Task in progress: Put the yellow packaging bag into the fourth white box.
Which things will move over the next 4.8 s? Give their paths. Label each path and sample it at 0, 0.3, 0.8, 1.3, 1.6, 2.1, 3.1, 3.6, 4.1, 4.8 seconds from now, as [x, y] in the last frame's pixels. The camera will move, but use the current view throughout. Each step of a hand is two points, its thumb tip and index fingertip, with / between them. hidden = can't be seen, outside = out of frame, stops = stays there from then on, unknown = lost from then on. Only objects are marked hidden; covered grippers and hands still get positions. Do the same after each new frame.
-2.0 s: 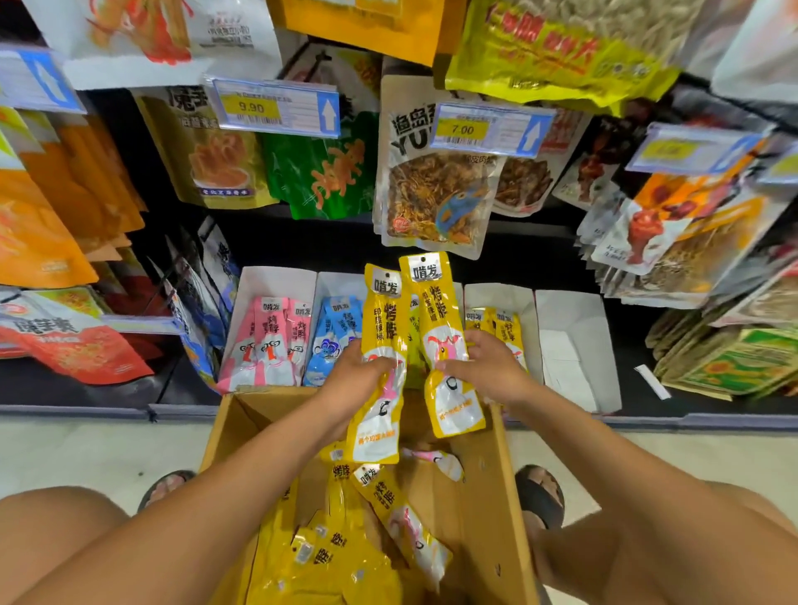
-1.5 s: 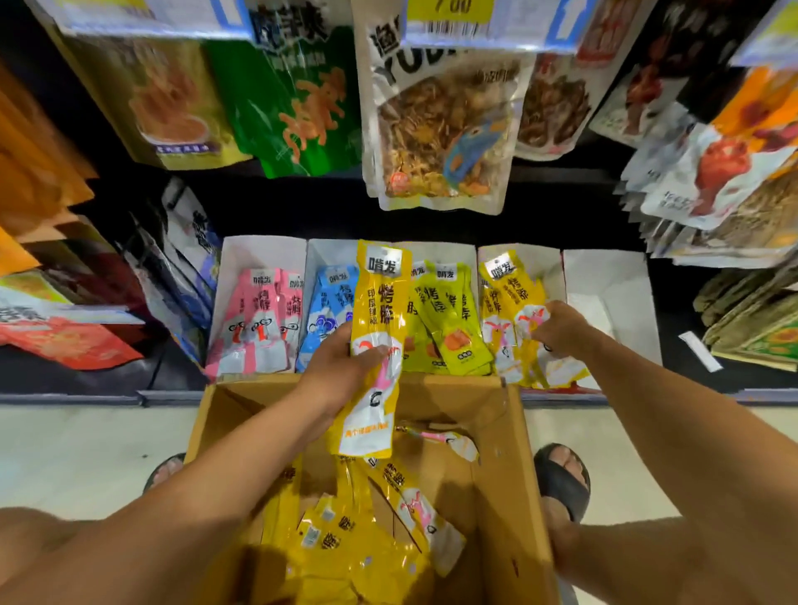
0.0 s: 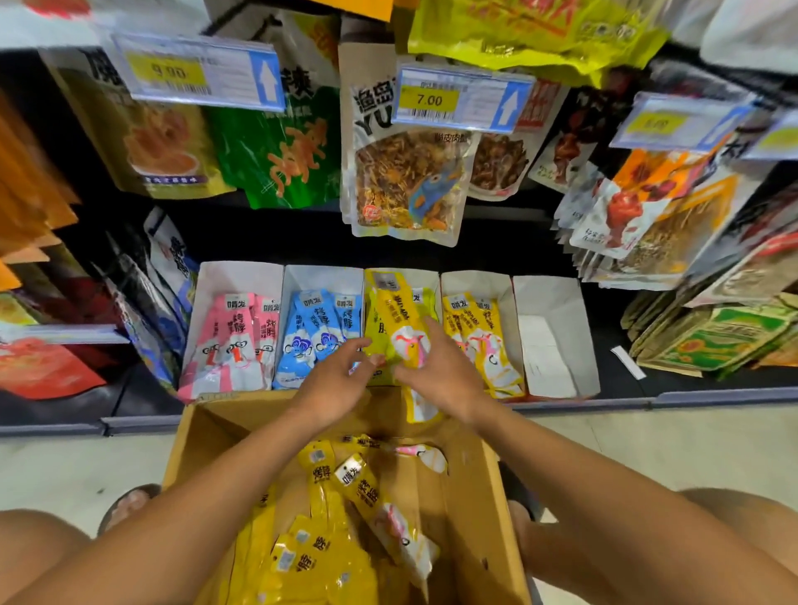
yellow snack packet: [405, 342] [480, 335] [478, 340] stops
yellow snack packet: hidden hidden hidden hidden hidden hidden hidden [348, 554] [266, 556] [232, 578]
left hand: [379, 353]/[376, 341] [359, 427]/[352, 383] [358, 435]/[348, 382] [349, 434]/[349, 386] [334, 458]/[332, 408] outside/[268, 570] outside/[261, 584] [238, 564]/[261, 568] [256, 533]/[294, 542] [224, 602]/[217, 590]
right hand: [391, 366]/[425, 314] [457, 341]/[477, 329] [454, 344]/[483, 338] [459, 365]/[479, 341] [430, 410]/[446, 371] [375, 539]/[371, 503] [321, 575]/[328, 584] [330, 515]/[341, 521] outside [369, 594]/[366, 554]

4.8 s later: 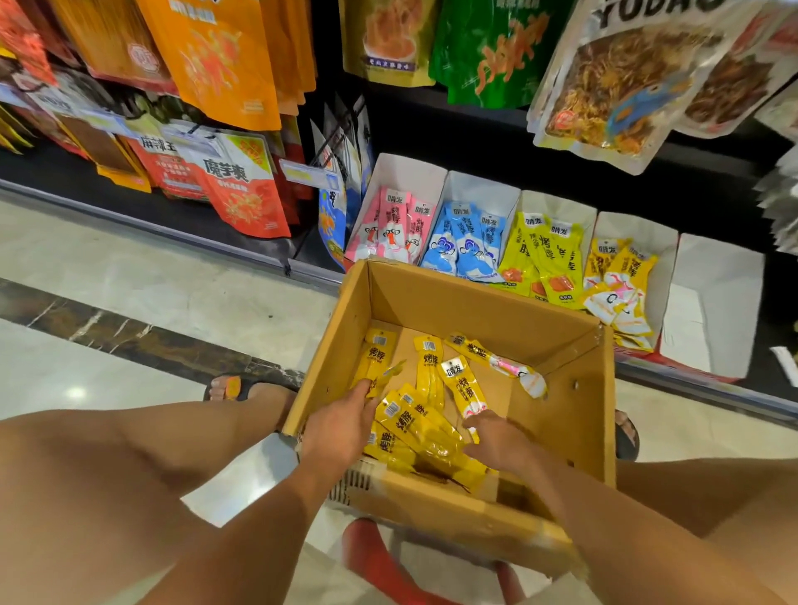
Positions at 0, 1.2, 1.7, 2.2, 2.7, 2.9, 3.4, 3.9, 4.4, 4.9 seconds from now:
yellow snack packet: [380, 384] [373, 381] [375, 386] [434, 297] [498, 237] [487, 242] [501, 239] [624, 272] [665, 297] [647, 300]
yellow snack packet: [430, 433] [427, 432] [439, 388] [493, 278] [494, 272] [493, 238] [519, 257] [678, 287] [723, 306] [669, 319]
left hand: [375, 395]/[368, 389] [374, 390]/[363, 391] [375, 383]/[360, 375] [426, 276]/[427, 275] [492, 191]/[488, 211] [474, 207]/[482, 206] [510, 226]/[511, 217] [604, 272]/[608, 263] [643, 292]/[646, 291] [626, 296]/[630, 297]
right hand: [464, 449]/[464, 425] [438, 450]/[437, 452] [457, 404]/[458, 407] [508, 298]/[515, 303] [493, 254]/[496, 254] [502, 250]/[510, 236] [512, 271]/[536, 257] [677, 291]/[677, 298] [720, 307]/[740, 316] [679, 340]/[683, 325]

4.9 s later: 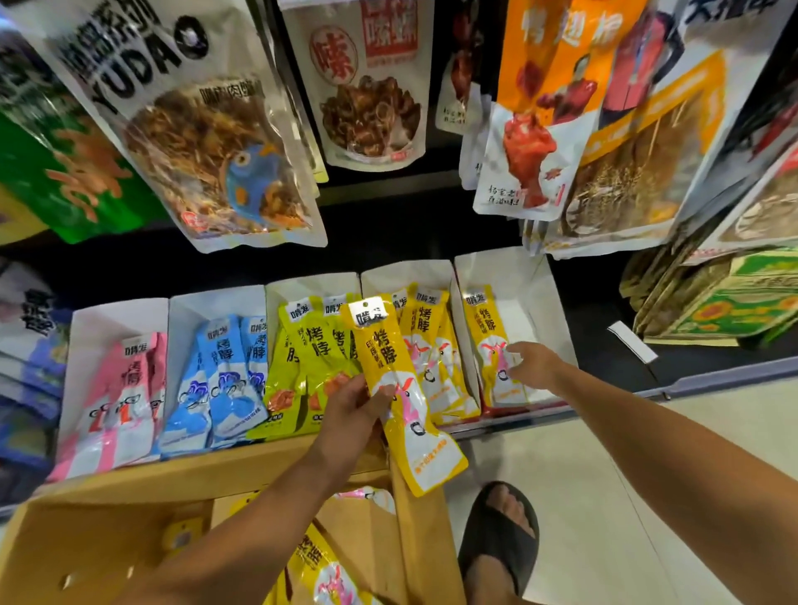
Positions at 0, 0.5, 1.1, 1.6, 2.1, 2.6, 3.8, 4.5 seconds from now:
yellow snack packet: [401, 394] [406, 397] [408, 395] [409, 363] [530, 336] [518, 344] stops
left hand: [391, 387]/[398, 383] [394, 391]/[399, 379] [394, 390]/[397, 377] [409, 363]/[401, 354] [417, 409]/[423, 379] [411, 405]/[421, 377] [153, 556]/[167, 489] outside
right hand: [508, 375]/[510, 350] [488, 389]/[477, 356] [461, 338]/[457, 318] [399, 397]/[414, 339] [511, 350]/[526, 326] [518, 366]/[518, 349] [293, 453]/[299, 386] outside

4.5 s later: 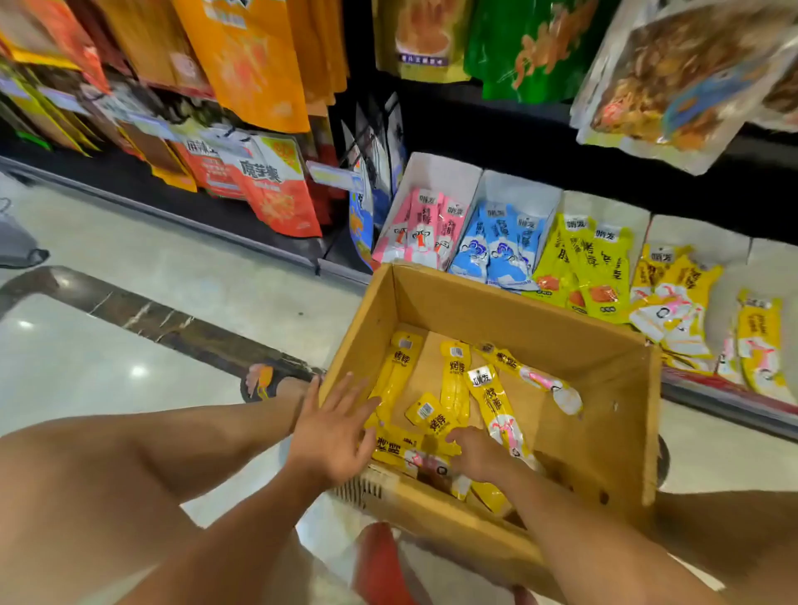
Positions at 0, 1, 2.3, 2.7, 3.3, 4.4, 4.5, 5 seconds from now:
yellow snack packet: [421, 458] [430, 421] [336, 365] [338, 359] [340, 358] [417, 305] [440, 290] [460, 294]
yellow snack packet: [451, 443] [451, 443] [451, 443] [450, 441] [446, 444] [488, 284] [500, 273] [500, 292]
left hand: [373, 430]/[375, 404] [376, 422]/[374, 390] [342, 350]/[337, 352] [349, 350]/[340, 352] [351, 352]/[336, 355] [434, 275]/[433, 266] [473, 264]/[459, 248] [488, 274]/[487, 253]
right hand: [454, 461]/[449, 441] [449, 426]/[453, 440] [470, 449]/[464, 443] [467, 452]/[465, 441] [455, 446]/[459, 439] [493, 295]/[502, 296] [507, 282]/[518, 286] [511, 285]/[518, 274]

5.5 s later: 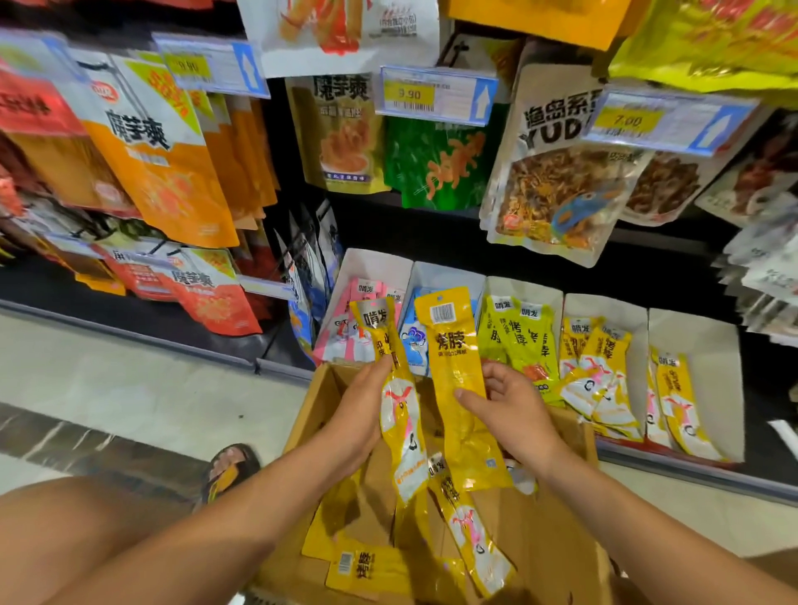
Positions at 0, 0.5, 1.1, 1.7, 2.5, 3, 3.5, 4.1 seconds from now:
yellow snack packet: [397, 399] [406, 381] [397, 375] [508, 399] [618, 393] [611, 395] [607, 397] [634, 386]
yellow snack packet: [463, 387] [424, 387] [433, 385] [558, 385] [706, 392] [660, 392] [656, 395] [663, 393]
left hand: [395, 352]/[407, 354] [428, 381]/[428, 369] [423, 369]/[427, 353] [540, 357]/[516, 355] [618, 382]/[619, 378] [609, 388]/[610, 377] [604, 389]/[606, 378] [633, 378]/[621, 371]
right hand: [454, 394]/[459, 383] [432, 390]/[422, 379] [419, 410]/[441, 352] [578, 391]/[586, 391] [722, 396]/[719, 401] [664, 413]/[670, 398] [649, 422]/[654, 393] [627, 414]/[641, 362]

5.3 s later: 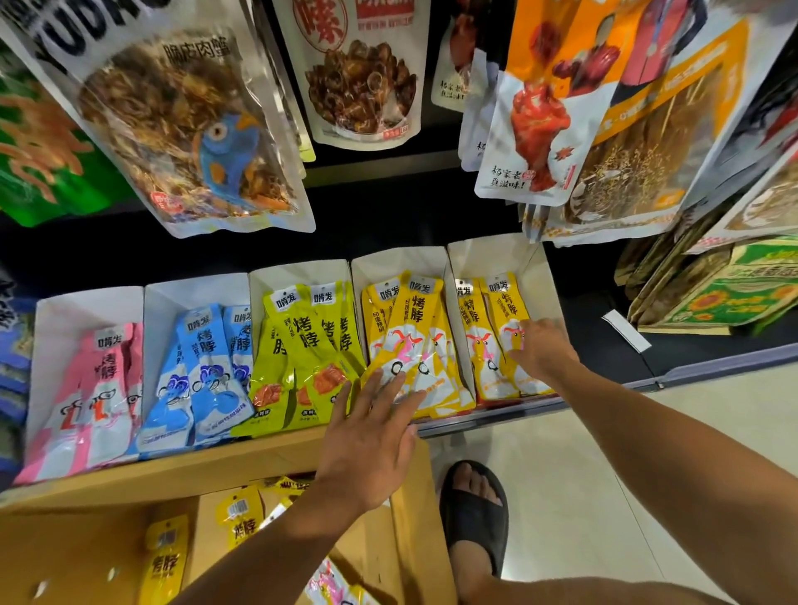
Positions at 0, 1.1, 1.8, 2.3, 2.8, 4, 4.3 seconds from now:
left hand: [409, 426]/[416, 394] outside/[196, 548] outside outside outside outside outside
right hand: [511, 350]/[526, 329] [267, 490]/[300, 415] outside outside outside outside outside

